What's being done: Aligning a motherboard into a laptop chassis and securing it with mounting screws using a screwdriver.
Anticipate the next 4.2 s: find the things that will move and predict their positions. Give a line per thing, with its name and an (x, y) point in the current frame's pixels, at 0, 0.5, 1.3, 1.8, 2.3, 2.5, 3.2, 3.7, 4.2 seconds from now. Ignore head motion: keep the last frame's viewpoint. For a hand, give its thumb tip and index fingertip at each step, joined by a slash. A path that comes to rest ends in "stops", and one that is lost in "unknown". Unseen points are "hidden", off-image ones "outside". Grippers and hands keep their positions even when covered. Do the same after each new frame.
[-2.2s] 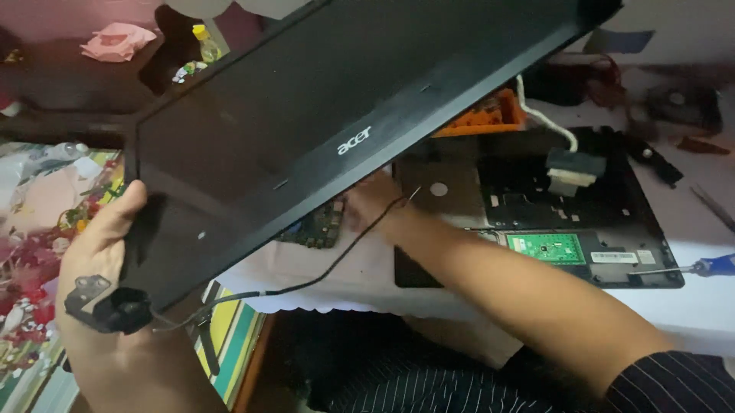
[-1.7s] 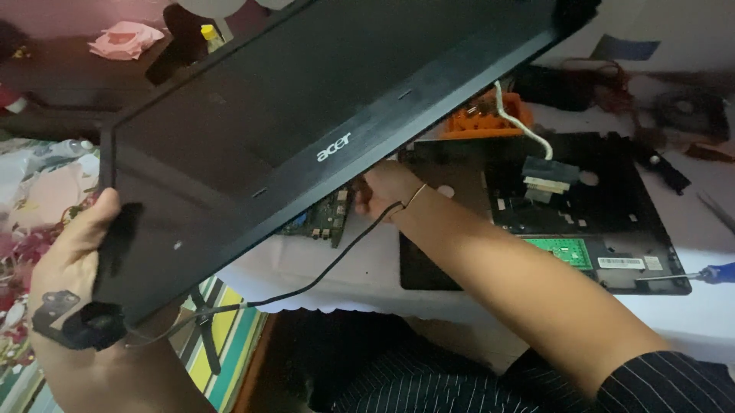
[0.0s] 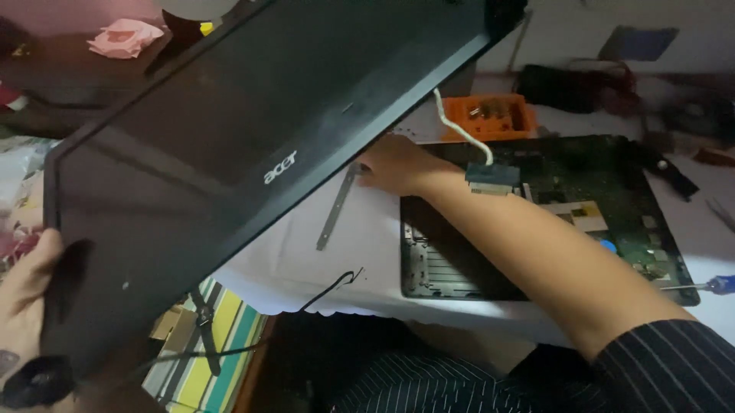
black Acer laptop screen: (241, 143) (262, 164) (291, 193) (301, 235) (249, 260) (276, 253) (295, 234) (327, 209) (327, 209)
long metal hinge bracket: (339, 204) (331, 217) (507, 214) (626, 212) (621, 209) (627, 215) (618, 218) (610, 219) (602, 222)
right hand: (357, 179)/(347, 160) (343, 172)/(346, 140) (523, 152)/(552, 140) (699, 200)/(694, 200) (693, 221)/(687, 216) (688, 223)/(683, 220) (673, 226)/(682, 247) (686, 222)/(686, 245) (682, 215)/(673, 231)

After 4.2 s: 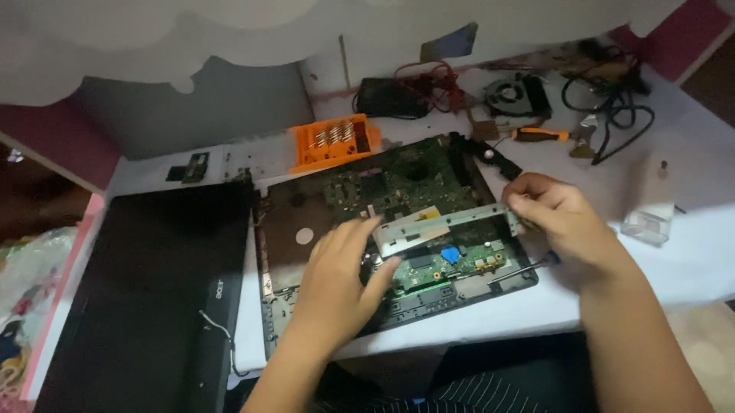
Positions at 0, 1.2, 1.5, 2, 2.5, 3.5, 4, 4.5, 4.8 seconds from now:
black Acer laptop screen: (155, 298) (155, 298) (155, 298) (155, 298) (155, 298) (155, 298) (133, 311) (116, 316) (111, 319)
long metal hinge bracket: (450, 220) (411, 205) (400, 207) (449, 166) (439, 171) (466, 163) (456, 169) (392, 183) (392, 183)
orange screwdriver bit case: (333, 141) (333, 141) (333, 141) (333, 141) (333, 141) (333, 141) (333, 141) (309, 148) (316, 147)
left hand: (395, 262)/(380, 218) (343, 252)/(355, 233) (345, 252)/(356, 233) (355, 248)/(341, 219) (352, 242)/(327, 203) (346, 280)/(301, 227) (236, 343)/(212, 283) (228, 327)/(214, 279) (233, 330)/(212, 278)
right hand: (509, 199)/(507, 215) (477, 207)/(478, 168) (456, 216)/(447, 203) (488, 190)/(495, 181) (481, 201)/(470, 194) (505, 195)/(497, 186) (489, 193)/(490, 178) (285, 180)/(283, 144) (289, 178)/(291, 137)

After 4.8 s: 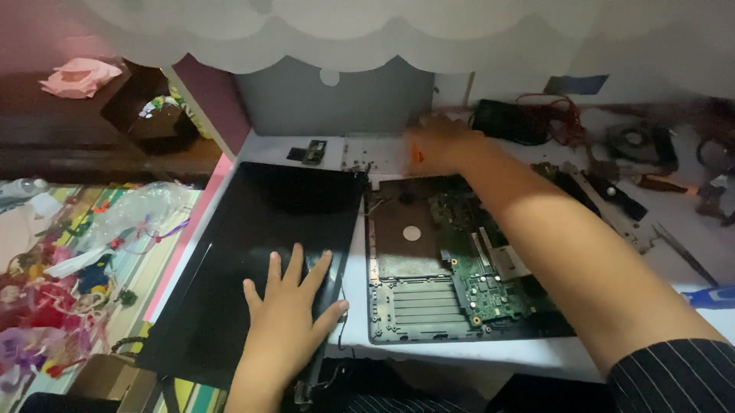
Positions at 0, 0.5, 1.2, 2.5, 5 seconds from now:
black Acer laptop screen: (262, 264) (257, 263) (258, 259) (307, 226) (307, 226)
black laptop chassis: (471, 262) (471, 262) (471, 262) (471, 262) (483, 272)
orange screwdriver bit case: (420, 154) (429, 152) (430, 152) (488, 148) (474, 151)
left hand: (344, 302)/(328, 251) (337, 293)/(326, 249) (338, 286)/(325, 245) (518, 173)/(488, 155) (449, 215)/(449, 197)
right hand: (404, 176)/(408, 139) (414, 178)/(412, 134) (412, 175)/(412, 134) (592, 190)/(584, 174) unknown

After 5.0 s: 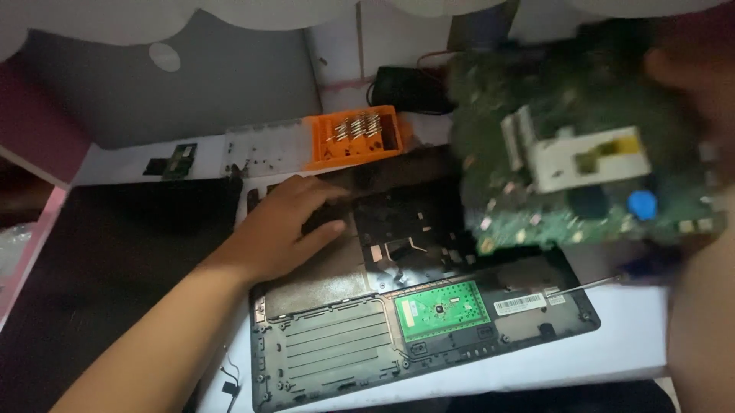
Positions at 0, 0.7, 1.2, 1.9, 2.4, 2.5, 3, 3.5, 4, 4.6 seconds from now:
green motherboard: hidden (492, 235) (502, 232) (485, 242) (502, 246) (498, 244) (489, 235) (490, 242) (473, 251) (475, 258)
black laptop chassis: (413, 275) (412, 271) (412, 271) (413, 269) (413, 262) (413, 262) (412, 257) (413, 260) (409, 268) (410, 275)
left hand: (341, 224)/(346, 197) (343, 223)/(351, 198) (344, 222)/(353, 199) (346, 224)/(354, 196) (346, 223)/(353, 197) (347, 223)/(354, 197) (346, 220)/(355, 194) (347, 224)/(355, 197) (346, 228)/(353, 203) (364, 251)/(372, 218)

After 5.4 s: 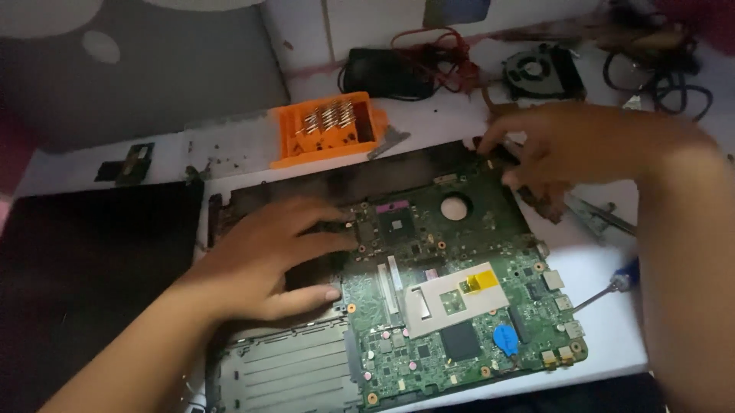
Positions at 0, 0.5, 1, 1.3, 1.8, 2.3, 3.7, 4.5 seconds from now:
green motherboard: (450, 273) (449, 280) (450, 278) (452, 280) (445, 282) (443, 280) (432, 283) (434, 287)
black laptop chassis: (373, 293) (371, 294) (373, 295) (372, 294) (368, 291) (369, 292) (358, 299) (356, 299)
silver shield plate with yellow tape: (454, 298) (454, 298) (454, 298) (454, 298) (454, 298) (454, 298) (436, 306) (577, 264)
left hand: (335, 293)/(358, 247) (336, 292)/(357, 245) (337, 291)/(359, 246) (336, 296)/(357, 247) (334, 297)/(357, 240) (345, 298)/(355, 236) (345, 320)/(373, 249) (343, 326)/(374, 250)
right hand: (510, 181)/(483, 159) (523, 160)/(508, 139) (500, 171)/(498, 143) (494, 174)/(495, 138) (492, 379)/(485, 334) (514, 396)/(508, 354) (443, 358)/(452, 299) (617, 241)/(600, 256)

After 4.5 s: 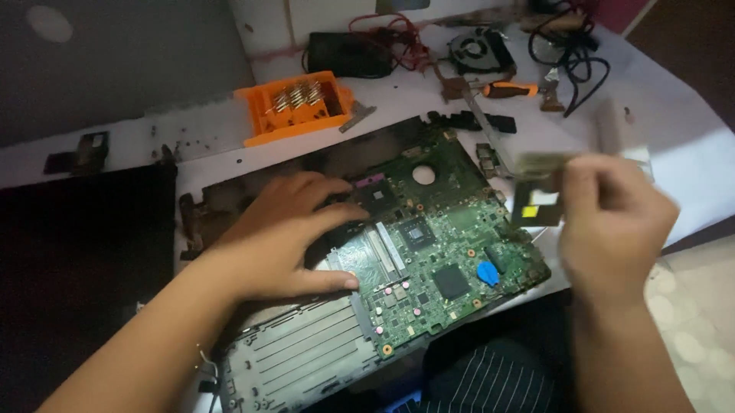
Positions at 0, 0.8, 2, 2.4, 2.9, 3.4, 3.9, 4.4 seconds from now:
silver shield plate with yellow tape: (542, 189) (520, 188) (542, 140) stops
blue-handled screwdriver: (588, 189) (588, 189) (588, 189) (588, 189) (588, 189) (588, 189) (588, 189) (563, 139)
left hand: (355, 288)/(368, 218) (350, 269)/(367, 218) (350, 288)/(366, 203) (351, 282)/(366, 207) (349, 281)/(363, 206) (351, 281)/(355, 183) (350, 272)/(361, 189) (337, 227)/(349, 190)
right hand: (567, 166)/(556, 182) (579, 182)/(593, 181) (456, 290)/(451, 228) (409, 320)/(395, 229) (415, 330)/(396, 227) (447, 336)/(438, 244) (520, 288)/(503, 212) (531, 202)/(529, 187)

